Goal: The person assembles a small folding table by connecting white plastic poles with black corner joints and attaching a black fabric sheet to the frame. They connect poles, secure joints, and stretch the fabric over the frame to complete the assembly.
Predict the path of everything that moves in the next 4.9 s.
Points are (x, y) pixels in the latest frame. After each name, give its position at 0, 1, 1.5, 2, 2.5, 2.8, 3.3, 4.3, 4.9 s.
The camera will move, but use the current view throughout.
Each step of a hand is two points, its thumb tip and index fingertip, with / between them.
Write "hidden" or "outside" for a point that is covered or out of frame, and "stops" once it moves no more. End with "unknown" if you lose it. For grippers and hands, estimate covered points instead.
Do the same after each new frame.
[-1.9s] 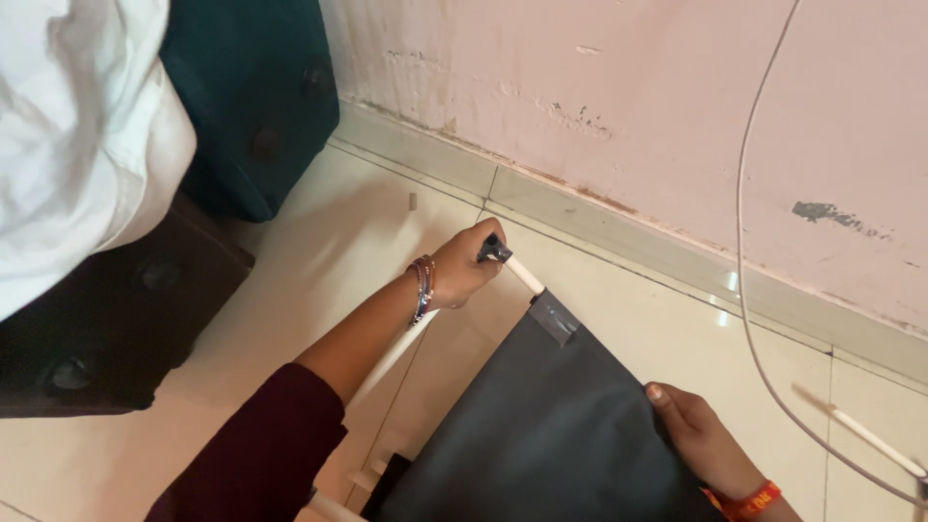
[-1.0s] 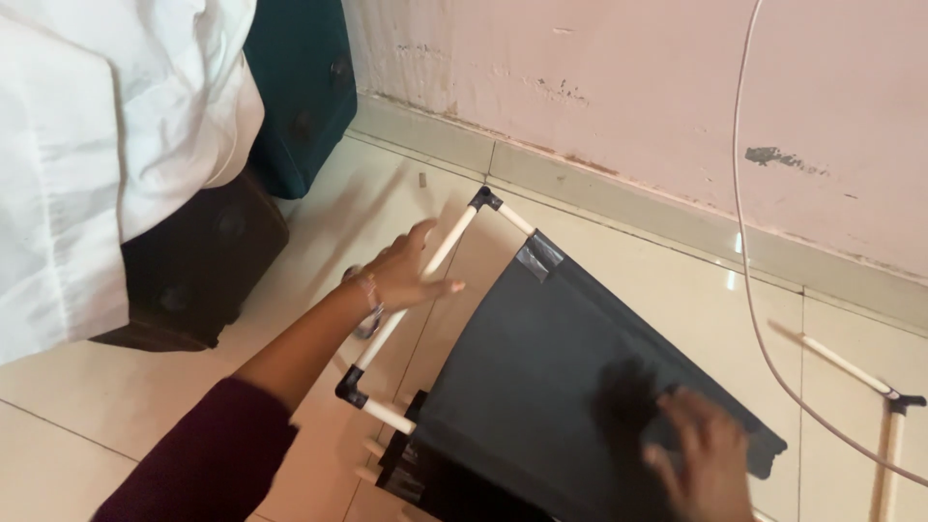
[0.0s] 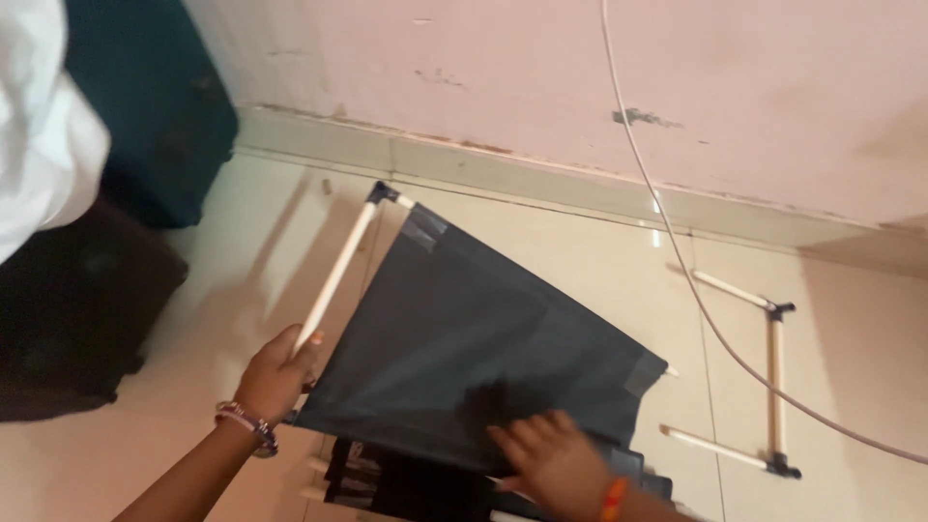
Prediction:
black fabric shelf on white pole frame: (478, 355) (454, 357) (465, 302) (480, 288) (492, 295) (489, 297) (488, 297) (493, 302) (483, 297)
U-shaped white pole end frame with black joints: (777, 389) (777, 389) (771, 392) (751, 309) (725, 302) (735, 302) (734, 300) (732, 300) (715, 308)
left hand: (319, 339)/(318, 349) (646, 503)/(643, 491) (650, 442)/(656, 419) (681, 416)/(697, 389) (709, 423)/(720, 399) (704, 423)/(715, 400) (702, 426)/(715, 401) (709, 427)/(717, 403) (706, 311)/(693, 266)
right hand: (507, 490)/(500, 432) (695, 395)/(700, 366) (752, 456)/(768, 474) (796, 400)/(805, 387) (764, 382)/(736, 382) (764, 382)/(740, 380) (764, 385)/(743, 380) (755, 387)/(734, 387) (730, 230)/(744, 211)

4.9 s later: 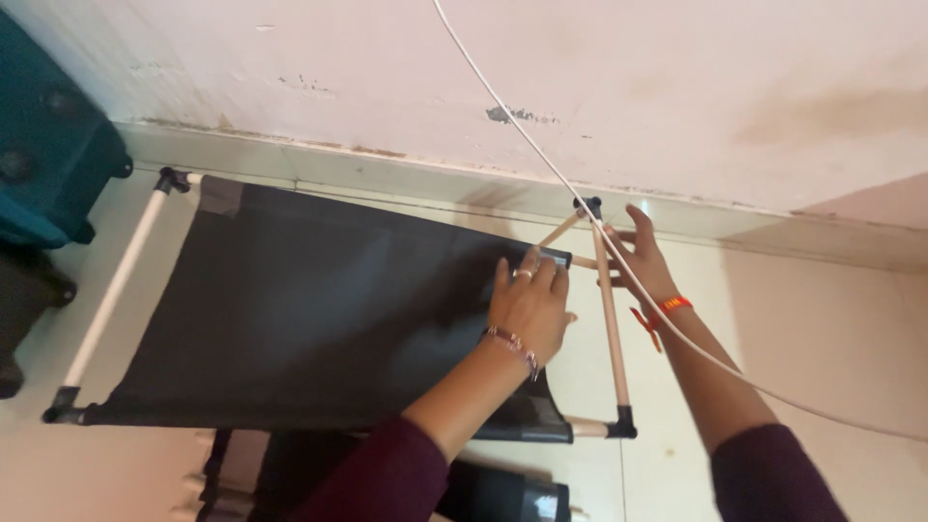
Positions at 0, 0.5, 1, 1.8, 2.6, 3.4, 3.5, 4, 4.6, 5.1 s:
black fabric shelf on white pole frame: (345, 316) (336, 330) (332, 323) (329, 305) (331, 290) (340, 284) (343, 287) (344, 290) (369, 293) (374, 306)
U-shaped white pole end frame with black joints: (609, 312) (628, 315) (626, 318) (627, 320) (614, 320) (616, 312) (619, 318) (627, 315) (628, 332) (629, 333)
left hand: (574, 317)/(560, 272) (570, 245)/(561, 239) (561, 225)/(567, 219) (563, 228)/(578, 220) (577, 222)/(572, 221) (578, 220)/(572, 211) (566, 217)/(554, 214) (565, 208)/(549, 214) (532, 392)/(531, 295) (486, 420)/(532, 375)
right hand: (605, 232)/(627, 212) (593, 216)/(600, 201) (597, 227)/(598, 209) (607, 235)/(599, 213) (605, 227)/(593, 229) (603, 225)/(589, 227) (604, 226)/(595, 224) (616, 215)/(603, 221) (631, 260)/(635, 247) (612, 322)/(624, 292)

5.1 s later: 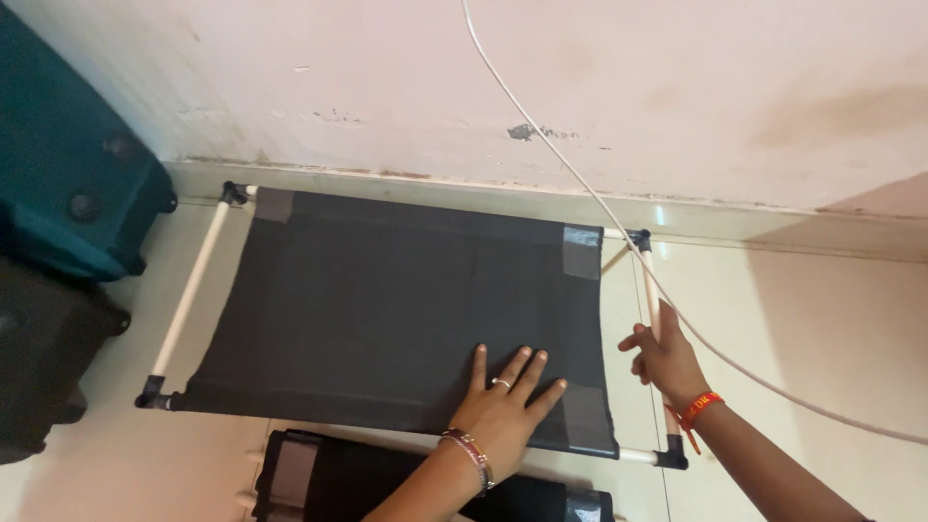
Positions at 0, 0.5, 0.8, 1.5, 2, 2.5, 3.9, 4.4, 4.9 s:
left hand: (519, 430)/(563, 384) (527, 426)/(534, 353) (326, 246)/(259, 213) (328, 235)/(275, 207) (464, 225)/(446, 209) (475, 224)/(458, 219) (513, 435)/(534, 403) (444, 399)/(457, 374) (443, 400)/(462, 366)
right hand: (641, 329)/(652, 299) (635, 327)/(654, 295) (640, 328)/(661, 293) (640, 331)/(661, 294) (644, 333)/(666, 291) (643, 338)/(668, 296) (641, 373)/(633, 363) (640, 372)/(634, 361) (677, 387)/(617, 406)

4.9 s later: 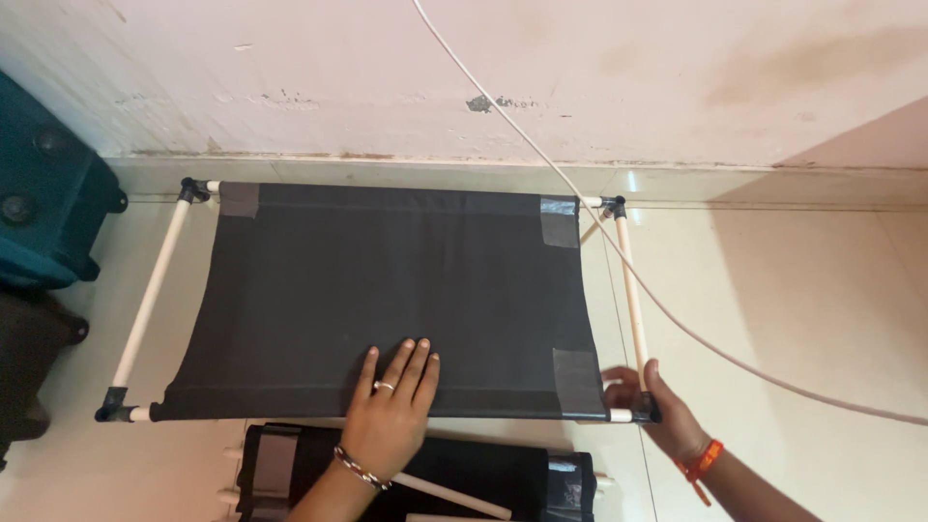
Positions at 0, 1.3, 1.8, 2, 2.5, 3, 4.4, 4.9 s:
short white plastic pole: (451, 496) hidden (450, 484) (450, 474) (507, 463) (565, 446) (491, 396) (397, 338)
black plastic corner joint: hidden hidden hidden hidden hidden hidden (392, 416) (336, 312)
left hand: (422, 392)/(439, 357) (520, 474)/(533, 423) (483, 508)/(500, 458) (484, 490)/(495, 454) (532, 481)/(532, 472) outside/(517, 491) (392, 435)/(412, 410) (345, 320)/(355, 304)
right hand: (652, 357)/(596, 381) (656, 352)/(609, 358) (605, 430)/(600, 427) (574, 475)/(574, 449) (545, 457)/(531, 446) (596, 462)/(586, 453) (493, 400)/(481, 387) (409, 347)/(408, 324)

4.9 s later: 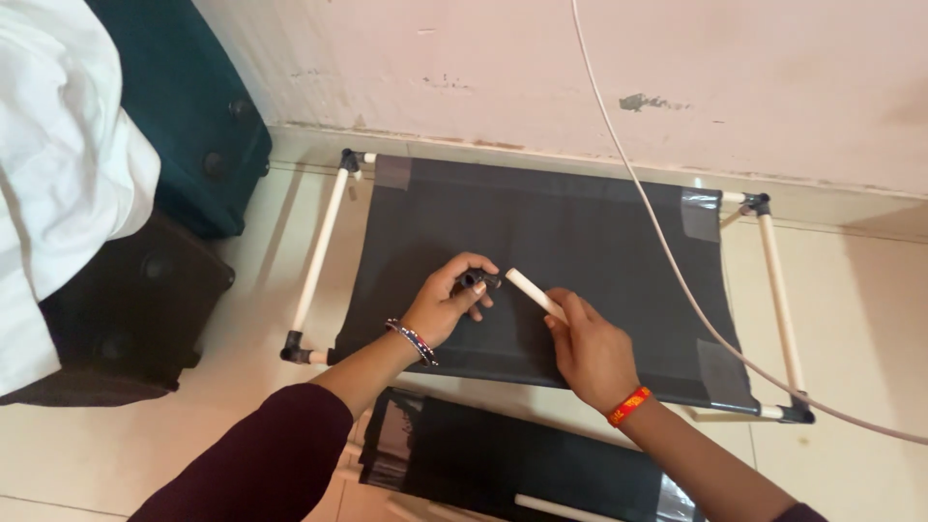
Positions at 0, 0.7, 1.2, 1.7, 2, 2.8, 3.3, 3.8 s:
short white plastic pole: (554, 309) (545, 322) (543, 317) (551, 318) (561, 319) (719, 316) (894, 392) (885, 407)
black plastic corner joint: (477, 278) (476, 298) (461, 235) (502, 238) (527, 231) (751, 234) outside outside
left hand: (485, 286)/(495, 274) (489, 308)/(494, 284) (474, 231)/(476, 222) (509, 244)/(513, 226) (534, 236)/(539, 218) (502, 370)/(573, 359) (508, 372)/(569, 358) (510, 374)/(568, 356)
right hand: (550, 321)/(551, 299) (544, 330)/(537, 303) (544, 322)/(539, 300) (550, 320)/(540, 301) (569, 315)/(538, 316) (712, 306)/(717, 297) (881, 384)/(881, 383) (874, 408)/(852, 400)

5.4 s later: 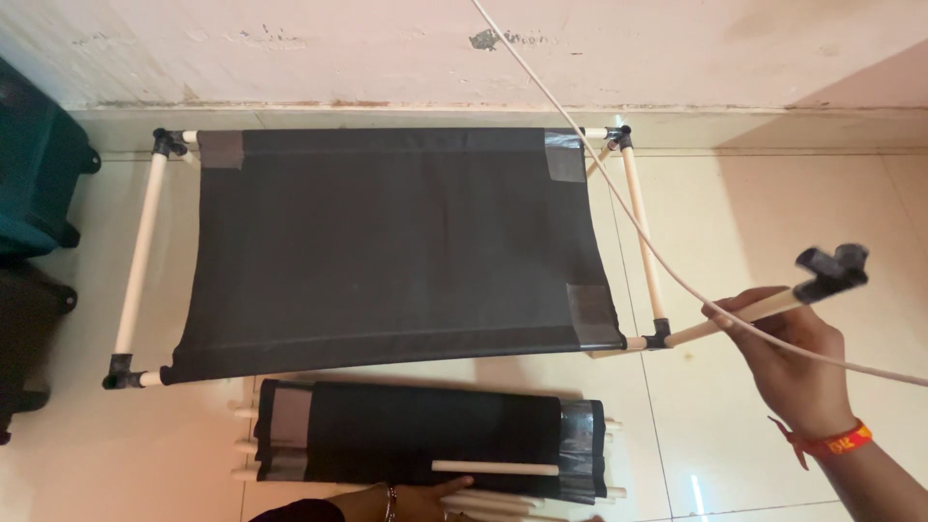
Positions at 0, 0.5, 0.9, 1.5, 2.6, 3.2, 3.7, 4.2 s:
short white plastic pole: (732, 318) (733, 324) (727, 335) (724, 343) (723, 339) (723, 340) (729, 322) (739, 328)
black plastic corner joint: (832, 271) (835, 285) (829, 307) (814, 320) (801, 315) (803, 322) (814, 297) (834, 300)
left hand: outside outside (574, 416)/(620, 392) (597, 357)/(618, 326) (598, 355)/(610, 330) (601, 356)/(612, 329) (567, 395)/(604, 371) outside
right hand: (724, 322)/(730, 308) (720, 329)/(713, 321) (713, 339)/(705, 329) (716, 342)/(701, 328) (723, 300)/(723, 330) (729, 297)/(725, 332) (679, 300)/(674, 324) (681, 304)/(678, 329)

